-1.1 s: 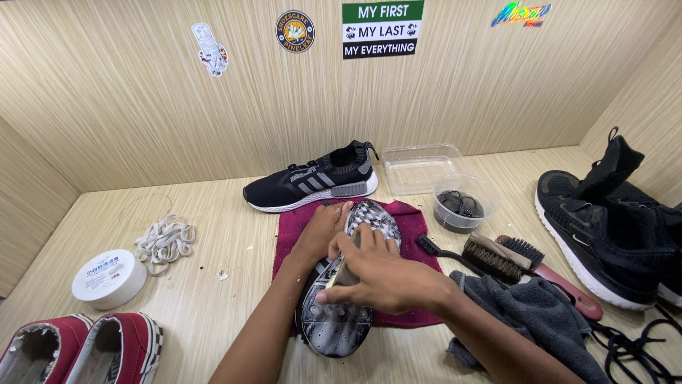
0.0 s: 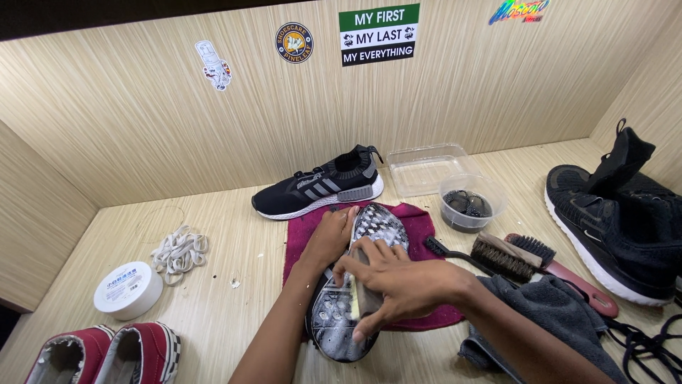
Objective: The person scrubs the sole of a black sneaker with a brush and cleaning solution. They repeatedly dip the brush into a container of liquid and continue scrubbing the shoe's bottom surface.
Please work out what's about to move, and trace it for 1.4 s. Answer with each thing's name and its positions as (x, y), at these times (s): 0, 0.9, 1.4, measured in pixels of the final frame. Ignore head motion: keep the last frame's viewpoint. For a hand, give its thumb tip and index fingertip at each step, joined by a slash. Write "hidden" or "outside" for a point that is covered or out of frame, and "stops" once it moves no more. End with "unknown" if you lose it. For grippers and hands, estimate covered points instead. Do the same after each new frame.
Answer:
right hand: (353, 344)/(341, 290) (328, 342)/(340, 284) (329, 331)/(341, 285)

